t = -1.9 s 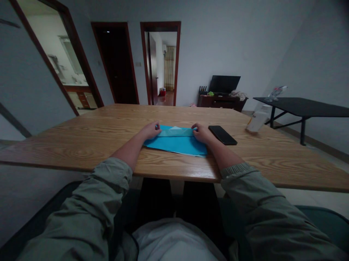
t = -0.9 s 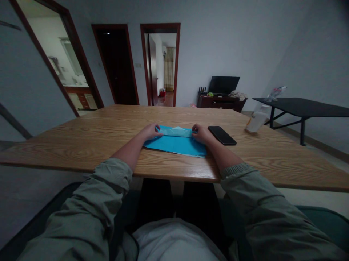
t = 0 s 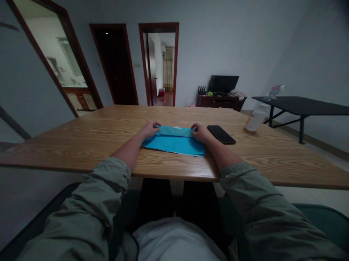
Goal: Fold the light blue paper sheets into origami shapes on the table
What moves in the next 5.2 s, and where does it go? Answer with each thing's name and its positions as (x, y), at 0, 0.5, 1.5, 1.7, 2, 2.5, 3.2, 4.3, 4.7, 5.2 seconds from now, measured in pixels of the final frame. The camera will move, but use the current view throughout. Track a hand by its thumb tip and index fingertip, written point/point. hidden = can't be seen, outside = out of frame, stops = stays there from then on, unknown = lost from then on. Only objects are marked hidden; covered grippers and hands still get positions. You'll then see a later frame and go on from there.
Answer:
left hand: (160, 130)/(161, 127) (162, 131)/(160, 131) (163, 136)/(162, 134) (164, 137)/(162, 135) (164, 137)/(163, 136) (164, 137)/(162, 136) (164, 137)/(162, 136) (163, 134)/(162, 132) (174, 141)/(175, 138) (174, 140)/(170, 131)
right hand: (194, 134)/(191, 130) (194, 133)/(193, 132) (194, 131)/(193, 129) (192, 131)/(192, 128) (190, 132)/(191, 127) (192, 130)/(194, 128) (190, 132)/(192, 131) (191, 133)/(191, 132) (186, 137)/(182, 135) unknown

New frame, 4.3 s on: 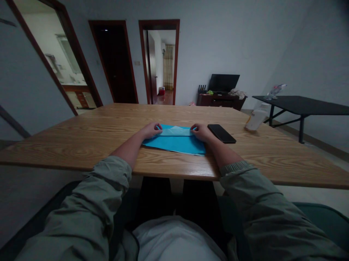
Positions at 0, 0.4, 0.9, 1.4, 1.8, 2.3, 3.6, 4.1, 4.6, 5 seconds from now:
light blue origami paper: (176, 131) (177, 131) (175, 132) (175, 131) (177, 121) (177, 122) (175, 126) (174, 125) (174, 124) (177, 123)
left hand: (163, 132)/(162, 131) (175, 140)/(176, 137) (174, 139)/(170, 130) (170, 129)/(166, 130) (176, 122)/(174, 113) (169, 118)/(168, 113) (168, 124)/(169, 119) (162, 124)/(169, 121) (168, 125)/(168, 120) (168, 125)/(168, 121)
right hand: (191, 131)/(191, 130) (187, 135)/(182, 133) unknown

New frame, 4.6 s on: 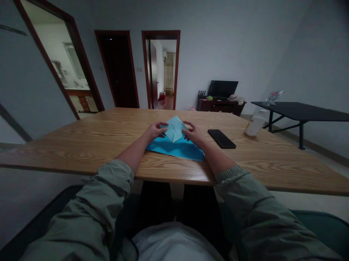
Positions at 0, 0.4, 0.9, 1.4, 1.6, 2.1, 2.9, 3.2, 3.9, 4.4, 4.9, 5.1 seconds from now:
light blue origami paper: (174, 129) (177, 127) (177, 135) (177, 135) (177, 137) (175, 136) (176, 129) (177, 129) (178, 133) (170, 122) (180, 126) (179, 127)
left hand: (169, 130)/(169, 125) (169, 130)/(169, 126) (169, 136)/(169, 131) (171, 139)/(171, 133) (171, 138)/(170, 132) (170, 139)/(169, 132) (169, 130)/(168, 124) (171, 130)/(171, 125) (177, 128)/(177, 126) (168, 122)/(167, 119) (174, 133)/(175, 130) (173, 134)/(178, 132)
right hand: (182, 131)/(182, 123) (186, 126)/(187, 125) (190, 136)/(187, 129) (213, 134)/(224, 130) (212, 136)/(223, 129) (213, 137)/(224, 129) (186, 133)/(188, 122) (183, 131)/(180, 127) (182, 127)/(183, 119) (178, 129)/(179, 131) (186, 122)/(180, 127) (184, 126)/(182, 128)

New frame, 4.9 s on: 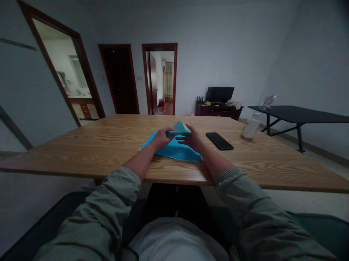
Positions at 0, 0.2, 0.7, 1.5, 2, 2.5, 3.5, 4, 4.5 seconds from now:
light blue origami paper: (179, 130) (179, 130) (178, 135) (176, 137) (180, 135) (177, 133) stops
right hand: (185, 126)/(180, 130) (183, 130)/(181, 131) (181, 138)/(178, 131) (178, 136)/(177, 137) (183, 130)/(183, 132) (183, 129)/(183, 133) (174, 139)/(174, 128) (177, 136)/(173, 129) (179, 136)/(177, 126)

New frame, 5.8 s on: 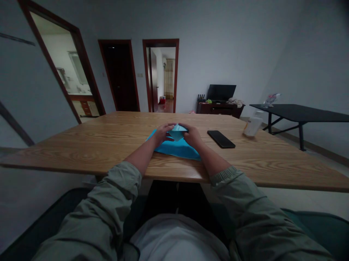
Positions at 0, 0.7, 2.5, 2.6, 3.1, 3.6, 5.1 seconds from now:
light blue origami paper: (177, 132) (176, 131) (178, 134) (178, 134) (177, 134) (179, 136) (184, 141)
left hand: (173, 127)/(177, 125) (174, 131)/(172, 124) (177, 137)/(177, 136) (177, 136)/(176, 136) (176, 136)/(178, 134) (173, 137)/(176, 135) (181, 152)/(179, 147)
right hand: (185, 133)/(179, 124) (181, 134)/(179, 130) (180, 141)/(180, 139) (180, 139)/(179, 136) (180, 137)/(177, 130) (185, 135)/(183, 130) (188, 139)/(184, 130)

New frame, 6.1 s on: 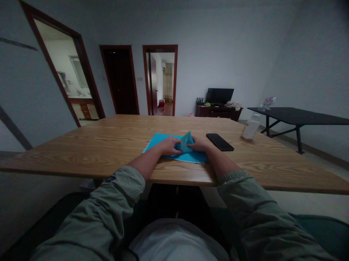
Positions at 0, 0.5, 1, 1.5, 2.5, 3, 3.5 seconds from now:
light blue origami paper: (185, 143) (185, 143) (165, 131) (156, 131) (139, 131) stops
bright blue paper sheet: (176, 150) (176, 150) (176, 150) (176, 150) (179, 145) (181, 143) (175, 146)
left hand: (181, 153)/(183, 145) (181, 152)/(183, 144) (163, 138)/(163, 132) unknown
right hand: (187, 147)/(188, 138) (186, 146)/(188, 138) (186, 146)/(189, 138) (187, 146)/(188, 141) (198, 132)/(199, 136) (196, 125)/(190, 126) (182, 150)/(182, 141)

